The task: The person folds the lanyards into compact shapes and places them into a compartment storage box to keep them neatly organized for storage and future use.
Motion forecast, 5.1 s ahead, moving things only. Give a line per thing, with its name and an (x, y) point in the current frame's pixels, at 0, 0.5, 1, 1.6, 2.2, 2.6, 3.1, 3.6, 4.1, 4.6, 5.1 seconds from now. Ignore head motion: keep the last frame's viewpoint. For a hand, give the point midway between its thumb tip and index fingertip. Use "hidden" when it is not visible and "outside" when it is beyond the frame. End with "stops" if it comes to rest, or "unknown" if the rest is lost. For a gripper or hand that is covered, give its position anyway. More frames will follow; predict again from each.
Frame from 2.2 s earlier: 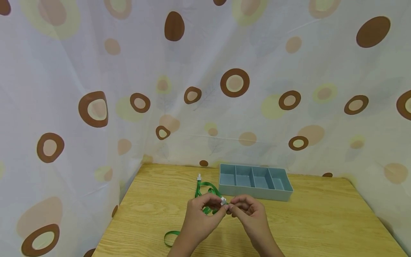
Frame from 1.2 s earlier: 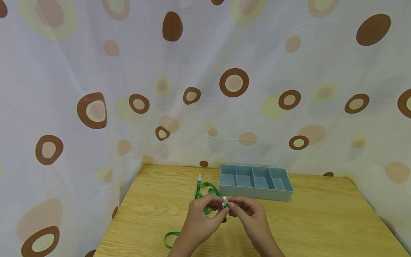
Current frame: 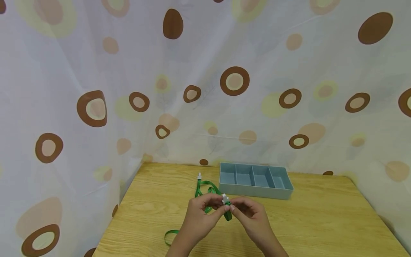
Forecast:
green lanyard with white clip: (227, 206) (228, 205) (228, 199) (228, 199) (228, 202) (226, 203) (221, 199) (218, 196) (217, 199) (217, 199) (217, 203)
left hand: (233, 200) (231, 197) (231, 198) (231, 194) (232, 193) (227, 189) (222, 186) (218, 184) (215, 184) (216, 185) (218, 186)
right hand: (232, 201) (232, 200) (233, 197) (232, 198) (233, 199) (227, 200) (227, 202) (228, 203) (229, 205) (226, 208) (225, 218)

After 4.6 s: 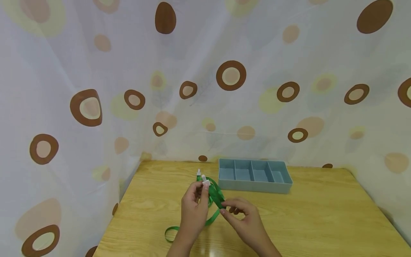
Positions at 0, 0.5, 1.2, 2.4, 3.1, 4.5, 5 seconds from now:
green lanyard with white clip: (215, 196) (216, 199) (219, 203) (220, 200) (224, 199) (224, 203) (224, 204)
left hand: (214, 181) (216, 183) (220, 188) (223, 189) (228, 193) stops
right hand: (225, 204) (223, 215) (226, 220) (226, 206) (228, 203) (232, 200) (231, 202)

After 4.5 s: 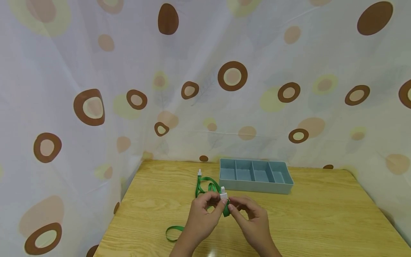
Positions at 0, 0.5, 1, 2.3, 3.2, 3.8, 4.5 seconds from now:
right hand: (233, 199) (232, 201) (231, 204) (267, 190) (278, 186) (280, 182) (282, 176)

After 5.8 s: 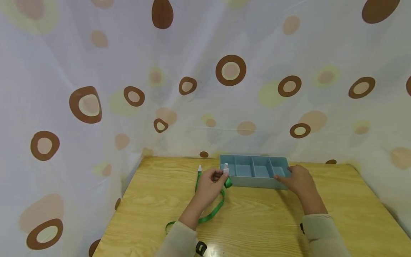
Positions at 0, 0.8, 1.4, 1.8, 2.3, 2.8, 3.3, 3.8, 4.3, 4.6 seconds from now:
green lanyard with white clip: (227, 178) (228, 169) stops
green lanyard with white clip: (197, 184) (197, 184) (197, 184) (197, 184) (205, 192) (204, 191) (205, 190) (220, 192) (218, 195) (218, 195)
left hand: (231, 172) (232, 164) (229, 164) (210, 168) (204, 174) (203, 179) (214, 180) (229, 188) (232, 189) (236, 194)
right hand: (283, 172) (283, 171) (283, 172) (283, 172) (283, 172) (279, 168) (251, 173) (231, 191) (231, 186) (233, 185)

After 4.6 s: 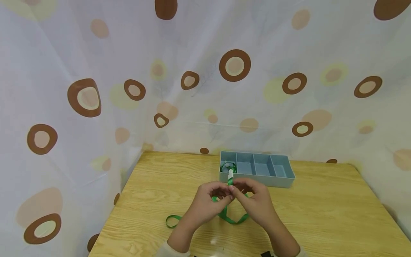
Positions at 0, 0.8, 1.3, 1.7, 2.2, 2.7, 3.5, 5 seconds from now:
green lanyard with white clip: (226, 198) (227, 200) (227, 199) (229, 198) (228, 197) (226, 198) (228, 196) (229, 190)
left hand: (237, 192) (230, 181) (229, 182) (228, 182) (229, 181) (229, 181) (225, 177) (202, 168)
right hand: (234, 183) (233, 188) (233, 185) (231, 185) (231, 185) (228, 190) (231, 190) (246, 194)

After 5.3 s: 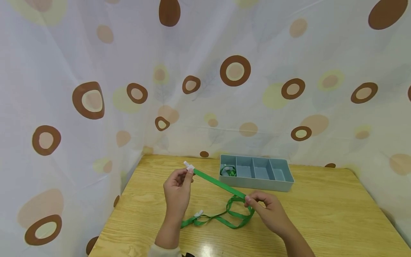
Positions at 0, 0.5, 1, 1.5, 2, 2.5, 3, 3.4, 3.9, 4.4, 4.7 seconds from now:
green lanyard with white clip: (231, 191) (234, 189) (231, 186) (229, 186) (228, 185) (230, 185) (232, 185) (234, 183) (236, 184) (236, 184) (234, 192)
left hand: (198, 169) (191, 166) (185, 165) (179, 164) (175, 165) (175, 166) (174, 166) (175, 166) (176, 168) (176, 169) (181, 169)
right hand: (250, 198) (259, 197) (267, 199) (274, 200) (286, 199) (295, 198) (299, 197) (303, 194) (306, 191) (306, 192) (302, 193)

